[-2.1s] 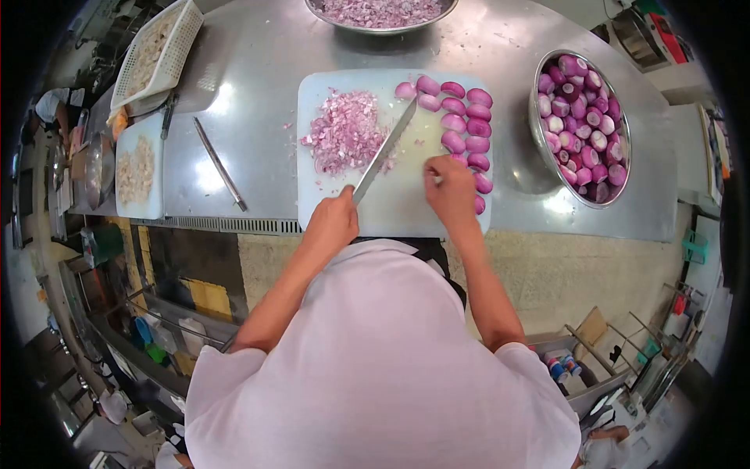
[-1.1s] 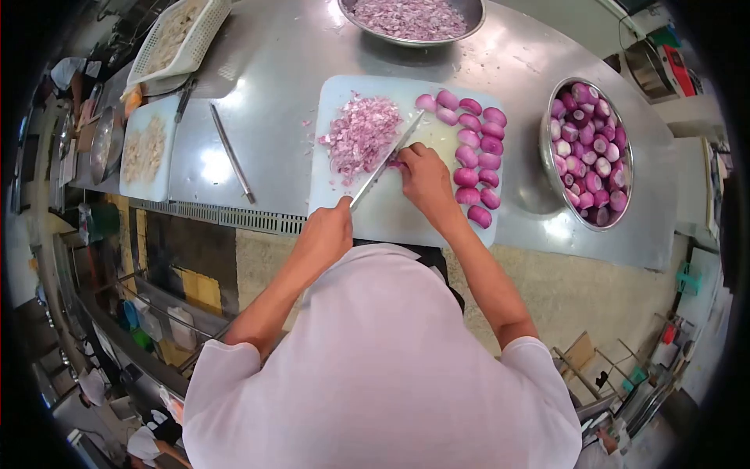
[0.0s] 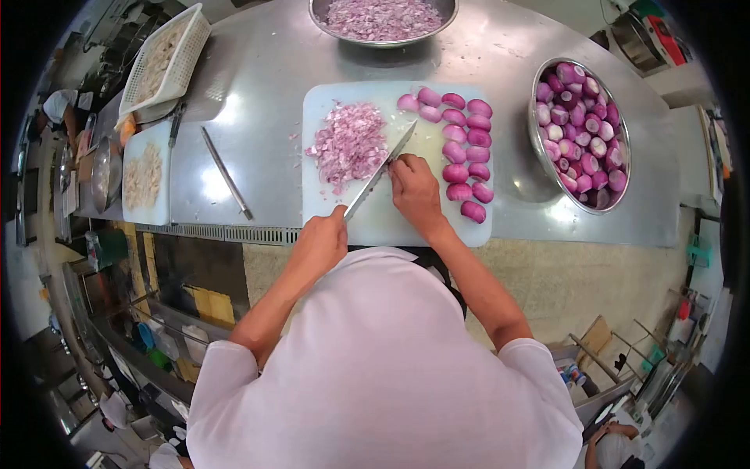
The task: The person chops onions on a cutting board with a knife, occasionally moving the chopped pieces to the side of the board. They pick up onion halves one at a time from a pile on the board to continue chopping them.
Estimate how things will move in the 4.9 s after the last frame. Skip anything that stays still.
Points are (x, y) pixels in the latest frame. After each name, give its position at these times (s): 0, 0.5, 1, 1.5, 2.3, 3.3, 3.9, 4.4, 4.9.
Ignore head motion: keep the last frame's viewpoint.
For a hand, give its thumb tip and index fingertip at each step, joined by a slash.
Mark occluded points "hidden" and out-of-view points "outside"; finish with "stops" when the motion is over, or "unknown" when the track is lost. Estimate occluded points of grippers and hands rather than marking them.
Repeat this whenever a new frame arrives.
kitchen knife: (382, 169) (387, 169) (393, 172) (386, 171) (391, 175) (386, 163) (382, 160) (388, 159) (400, 158)
left hand: (341, 223)/(342, 207) (345, 226)/(345, 210) (351, 230)/(353, 215) (348, 227)/(350, 213) (353, 226)/(351, 213) (351, 216)/(348, 202) (350, 217)/(347, 205) (354, 216)/(353, 203) (367, 209)/(362, 207)
right hand: (396, 170)/(395, 165) (399, 172)/(399, 169) (403, 175)/(403, 171) (403, 172)/(401, 165) (409, 176)/(406, 172) (395, 180)/(396, 179) (396, 181)/(395, 179) (394, 181)/(394, 179) (401, 184)/(402, 184)

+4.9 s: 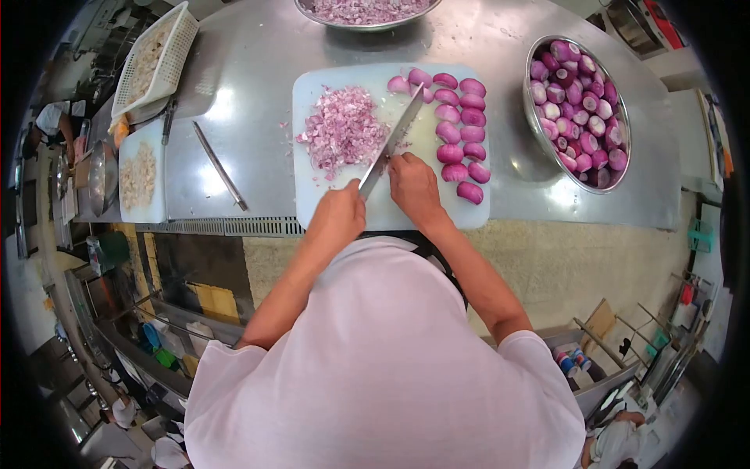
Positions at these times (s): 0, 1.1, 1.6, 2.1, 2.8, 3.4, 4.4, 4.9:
kitchen knife: (393, 140) (375, 175) (351, 142) (367, 143) (373, 146) (372, 151) (376, 150) (366, 148)
red onion half: (398, 84) (396, 85) (369, 149) (377, 147) (382, 148) (385, 151) (386, 150) (380, 149)
left hand: (361, 193)/(355, 191) (342, 221)/(336, 220) (333, 205)/(330, 196) (337, 210)/(335, 198) (338, 209)/(336, 200) (341, 208)/(337, 193) (348, 214)/(344, 203) (339, 210)/(335, 195)
right hand: (395, 167)/(397, 166) (405, 76)/(401, 67) (381, 145)/(375, 138) (385, 147)/(383, 138) (388, 146)/(386, 141) (393, 151)/(389, 145) (393, 150)/(390, 147) (388, 147)/(385, 143)

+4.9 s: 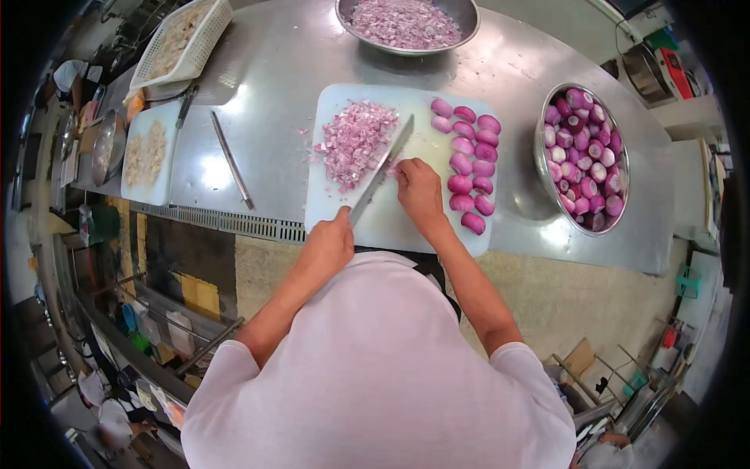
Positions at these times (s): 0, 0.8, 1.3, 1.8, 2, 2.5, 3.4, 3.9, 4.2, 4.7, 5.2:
kitchen knife: (383, 168) (397, 175) (377, 183) (385, 165) (387, 171) (390, 173) (400, 179) (402, 181) (400, 182) (381, 174) (395, 181)
red onion half: (459, 184) (459, 184) (455, 183) (394, 171) (395, 171) (399, 173) (410, 177) stops
left hand: (349, 223)/(346, 208) (360, 225)/(357, 216) (344, 229)/(342, 223) (349, 223)/(348, 213) (348, 228)/(346, 218) (348, 229)/(348, 220) (351, 238)/(353, 227) (355, 236)/(357, 221) (351, 231)/(354, 222) (340, 221)/(342, 209) (349, 231)/(352, 218)
right hand: (403, 169)/(401, 165) (415, 175)/(413, 175) (463, 189)/(465, 179) (405, 169)/(403, 163) (406, 170)/(404, 162) (407, 171)/(407, 166) (416, 177)/(415, 173) stops

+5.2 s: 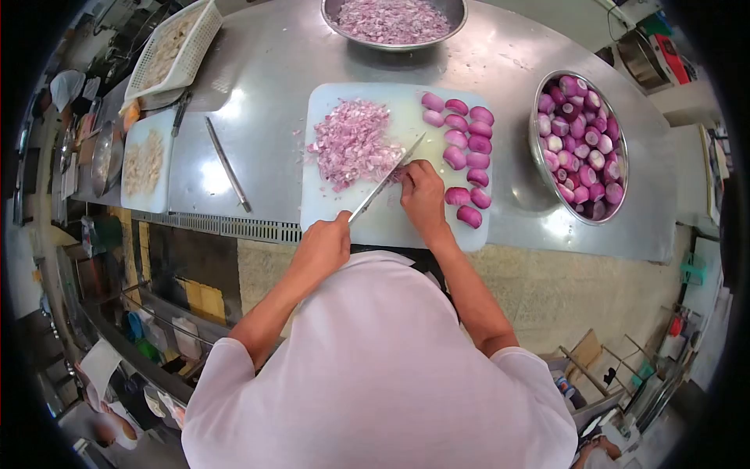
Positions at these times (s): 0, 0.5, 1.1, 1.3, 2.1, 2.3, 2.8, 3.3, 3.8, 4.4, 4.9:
kitchen knife: (388, 177) (385, 176) (382, 183) (386, 185) (389, 187) (405, 204) (399, 210) (379, 161) (385, 167) (388, 170) (391, 172)
red onion half: (455, 157) (455, 157) (455, 157) (455, 157) (455, 157) (455, 157) (454, 156) (398, 160) (400, 162) (403, 164) (406, 164)
left hand: (344, 230)/(346, 217) (343, 229)/(344, 214) (341, 234)/(343, 221) (343, 236)/(345, 225) (345, 235)/(348, 225) (354, 248)/(357, 238) (350, 243)/(347, 237) (344, 212)/(343, 205) (341, 225)/(344, 211) stops
right hand: (409, 174)/(407, 169) (411, 175)/(409, 169) (405, 177)/(404, 171) (407, 178)/(406, 172) (421, 180)/(421, 178) (466, 165)/(468, 162) (459, 162)/(460, 150) (406, 160)/(402, 151) (408, 162)/(406, 154) (411, 164)/(411, 158) (414, 166)/(414, 162)

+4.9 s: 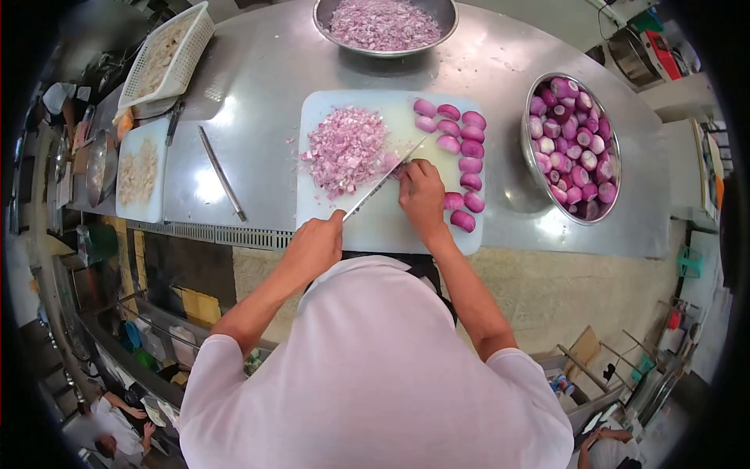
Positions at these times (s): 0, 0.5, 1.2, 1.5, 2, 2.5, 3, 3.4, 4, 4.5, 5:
kitchen knife: (384, 179) (389, 182) (377, 175) (388, 179) (375, 177) (377, 188) (381, 191) (385, 192) (358, 168) (365, 162) (377, 175)
red onion half: (454, 200) (454, 200) (454, 200) (454, 200) (454, 200) (454, 200) (454, 200) (454, 200) (442, 197) (388, 170) (387, 172)
left hand: (333, 231)/(336, 222) (339, 236)/(342, 224) (334, 231)/(338, 215) (340, 236)/(343, 224) (334, 234)/(337, 221) (339, 239)/(341, 223) (339, 238)/(342, 225) (343, 237)/(345, 226) (328, 223)/(324, 210) (330, 219)/(327, 212) (338, 229)/(338, 218)
right hand: (408, 172)/(407, 168) (410, 175)/(409, 172) (408, 170)/(406, 167) (410, 170)/(408, 167) (408, 168)/(406, 163) (406, 172)/(405, 169) (411, 174)/(410, 171) (414, 176)/(412, 173) (447, 203)/(446, 190) (395, 169)/(393, 161) (398, 168)/(395, 162)

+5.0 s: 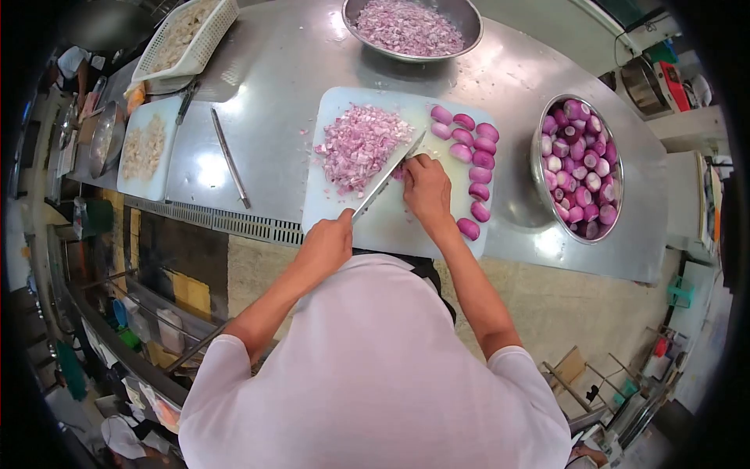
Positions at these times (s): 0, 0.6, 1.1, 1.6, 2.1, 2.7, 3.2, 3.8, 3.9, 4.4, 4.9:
kitchen knife: (390, 175) (391, 175) (397, 177) (398, 180) (388, 176) (393, 183) (394, 186) (386, 186) (386, 187) (392, 193) (399, 194)
left hand: (347, 225)/(348, 214) (351, 226)/(350, 214) (355, 228)/(353, 221) (353, 228)/(353, 214) (346, 223)/(347, 210) (347, 230)/(352, 211) (349, 236)/(353, 221) (342, 236)/(345, 219) (342, 239)/(347, 221) (348, 242)/(352, 230) (355, 235)/(357, 223)
right hand: (411, 170)/(408, 165) (414, 172)/(412, 168) (415, 174)/(415, 171) (416, 178)/(416, 173) (419, 182)/(417, 175) (416, 175)/(414, 171) (415, 175)/(414, 173) (412, 179)/(411, 174) (414, 181)/(413, 175) (418, 183)/(416, 179) (434, 189)/(434, 186)

